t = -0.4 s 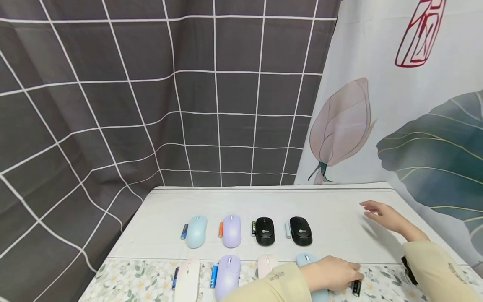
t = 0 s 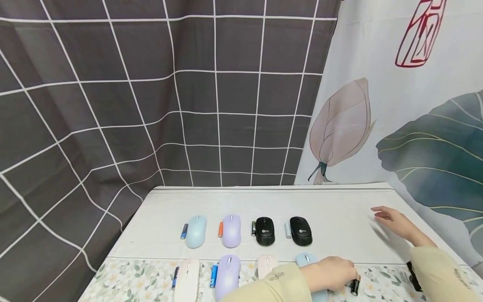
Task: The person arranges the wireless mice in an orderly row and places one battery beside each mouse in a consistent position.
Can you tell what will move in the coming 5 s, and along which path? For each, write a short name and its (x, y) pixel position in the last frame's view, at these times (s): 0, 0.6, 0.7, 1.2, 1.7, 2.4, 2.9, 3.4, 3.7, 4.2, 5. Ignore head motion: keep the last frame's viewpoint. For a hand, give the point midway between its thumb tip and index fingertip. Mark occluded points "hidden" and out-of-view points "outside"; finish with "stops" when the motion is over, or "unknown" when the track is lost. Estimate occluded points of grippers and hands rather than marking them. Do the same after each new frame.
light blue battery: hidden hidden hidden (337, 279) (306, 267) (271, 261) (258, 259) (251, 266) (254, 275) stops
right hand: (379, 216) (374, 215) (373, 215) (355, 213) (327, 215) (296, 233) (280, 264) (274, 280) (273, 280) (273, 281) (294, 268)

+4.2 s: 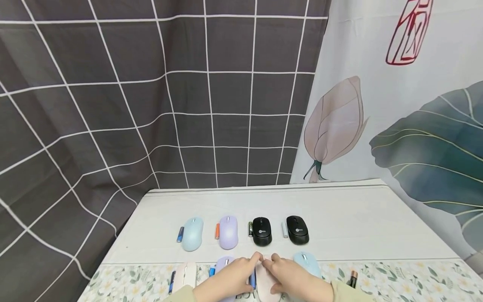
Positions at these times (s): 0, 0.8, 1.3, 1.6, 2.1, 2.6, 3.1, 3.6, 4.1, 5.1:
black and copper battery: (353, 279) (353, 279) (353, 279) (353, 279) (353, 279) (353, 279) hidden hidden hidden (307, 260)
left hand: (262, 279) (263, 279) (280, 278) (302, 284) (332, 278) (364, 275) (373, 299) (365, 298) (367, 300) (317, 267)
right hand: (270, 281) (292, 267) (313, 251) (331, 232) (353, 218) (362, 210) (363, 210) (364, 211) (355, 211) (326, 222)

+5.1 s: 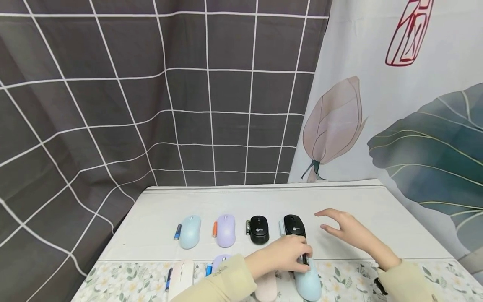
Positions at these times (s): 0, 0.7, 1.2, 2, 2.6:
black and copper battery: (304, 258) (285, 261) hidden hidden hidden
left hand: (314, 265) (292, 268) (293, 276) (296, 282) (295, 281)
right hand: (323, 221) (306, 239) (303, 248) (305, 254) (304, 259)

